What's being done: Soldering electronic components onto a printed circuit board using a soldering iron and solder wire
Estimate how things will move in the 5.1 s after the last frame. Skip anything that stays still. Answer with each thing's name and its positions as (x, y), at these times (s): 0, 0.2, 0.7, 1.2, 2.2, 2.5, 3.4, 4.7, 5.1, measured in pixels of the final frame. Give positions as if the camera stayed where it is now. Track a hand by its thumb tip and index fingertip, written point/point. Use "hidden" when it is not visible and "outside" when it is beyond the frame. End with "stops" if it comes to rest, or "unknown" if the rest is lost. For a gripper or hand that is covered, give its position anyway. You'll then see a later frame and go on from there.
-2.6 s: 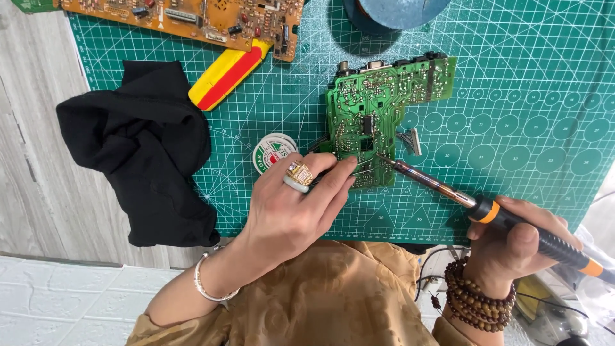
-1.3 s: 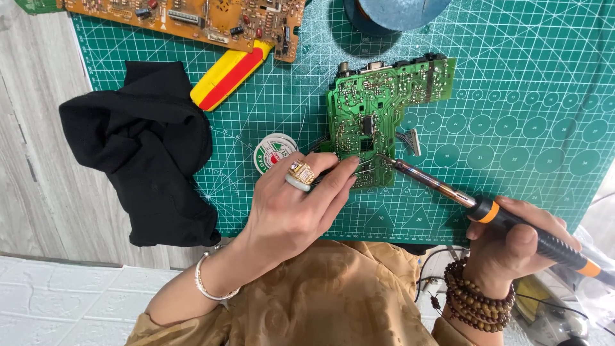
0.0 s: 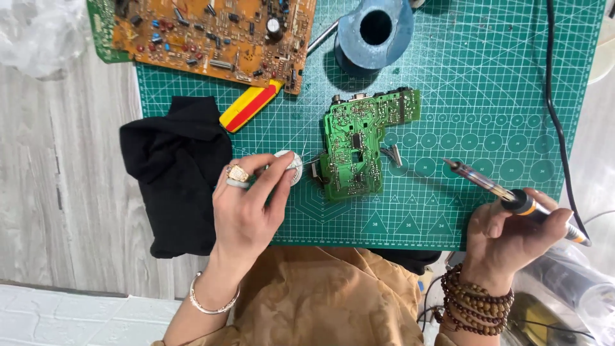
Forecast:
black and orange soldering iron: (517, 201) (496, 201) (504, 195) (502, 199) (494, 203) (496, 202) (503, 206) (494, 201) (501, 207)
green L-shaped circuit board: (357, 139) (357, 139) (357, 139) (357, 139) (356, 139) (356, 136) (352, 120) (350, 120) (365, 123)
thin metal tweezers: (292, 167) (301, 174) (327, 209) hidden hidden (317, 196) hidden (318, 182) (321, 183)
left hand: (290, 171)/(292, 156) (298, 179)/(301, 165) (327, 216)/(331, 207) (343, 219)/(347, 204) (335, 200)/(315, 170) (327, 193)/(309, 159) (338, 189)/(300, 167) (352, 186)/(301, 137) (339, 183)/(317, 145)
right hand: (566, 218)/(532, 198) (540, 211)/(512, 196) (547, 204)/(520, 190) (544, 208)/(516, 194) (540, 213)/(511, 197) (543, 213)/(516, 196) (548, 212)/(520, 200) (540, 212)/(515, 198) (547, 215)/(518, 204)

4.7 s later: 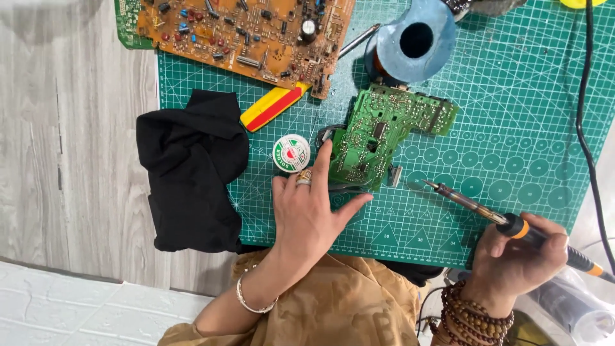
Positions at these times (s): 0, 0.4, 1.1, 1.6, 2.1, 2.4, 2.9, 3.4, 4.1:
black and orange soldering iron: (513, 226) (528, 237) (554, 245) (558, 236) (554, 229) (543, 226) (546, 212) outside (610, 18)
green L-shaped circuit board: (380, 130) (395, 135) (404, 141) (391, 158) stops
thin metal tweezers: (338, 188) (342, 190) (335, 188) (331, 203) (308, 215) (279, 192) (287, 162) hidden hidden
small solder wire spool with white and green label: (291, 153) (291, 153) (291, 153) (291, 153) (291, 153) (291, 153) (299, 142) (305, 159) (295, 160)
left hand: (372, 196)/(327, 141) (359, 191)/(343, 151) (346, 196)/(344, 157) (338, 213)/(340, 174) (322, 213)/(317, 174) (287, 166)/(292, 143) (309, 164)/(295, 120) (312, 184)/(314, 140) (307, 180)/(299, 140)
right hand: (561, 242)/(535, 225) (568, 246)/(538, 231) (578, 245)/(547, 229) (581, 237)/(551, 225) (586, 243)/(557, 228) (582, 242)/(555, 229) (591, 235)/(552, 208) outside outside/(584, 52)

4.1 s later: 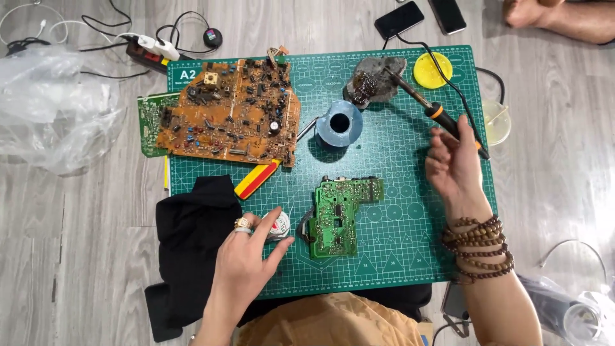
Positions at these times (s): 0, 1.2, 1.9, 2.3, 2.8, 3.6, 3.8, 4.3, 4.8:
black and orange soldering iron: (437, 112) (441, 117) (441, 117) (441, 117) (440, 123) (472, 181) (496, 184) (481, 192) (496, 210)
thin metal tweezers: hidden (280, 210) (295, 196) hidden hidden (289, 208) stops
left hand: (288, 239)/(278, 210) (285, 215)/(283, 186) (299, 201)/(301, 187) (291, 200)/(296, 185) (296, 210)/(300, 201) (295, 209)/(295, 196) stops
right hand: (469, 116)/(441, 129) (422, 197)/(415, 192) (427, 193)/(416, 189) (433, 187)/(422, 184) (481, 142)/(449, 141) (512, 160)/(491, 168) (519, 184)/(506, 165) (510, 192)/(505, 193) (522, 205)/(514, 217)

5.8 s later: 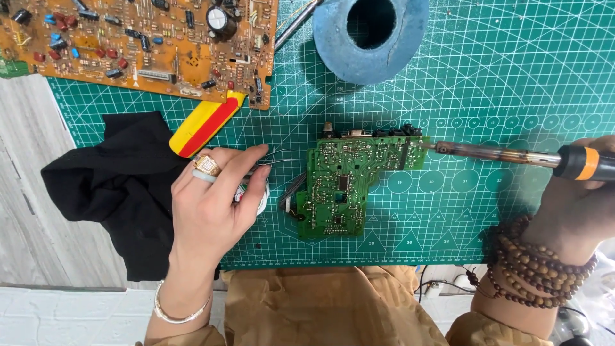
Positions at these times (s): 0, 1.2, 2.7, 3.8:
right hand: outside/(603, 171) outside outside/(610, 150) outside/(613, 148)

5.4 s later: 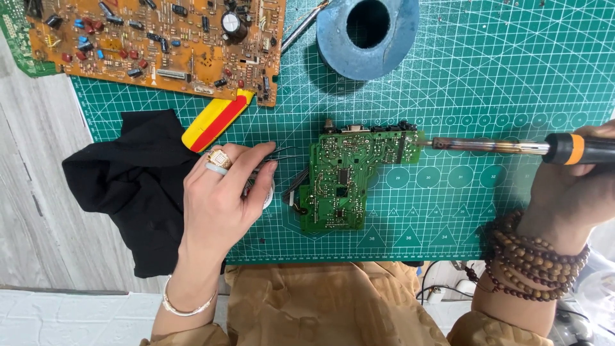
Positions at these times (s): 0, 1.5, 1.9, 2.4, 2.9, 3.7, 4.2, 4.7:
black and orange soldering iron: (567, 149) (555, 146) stops

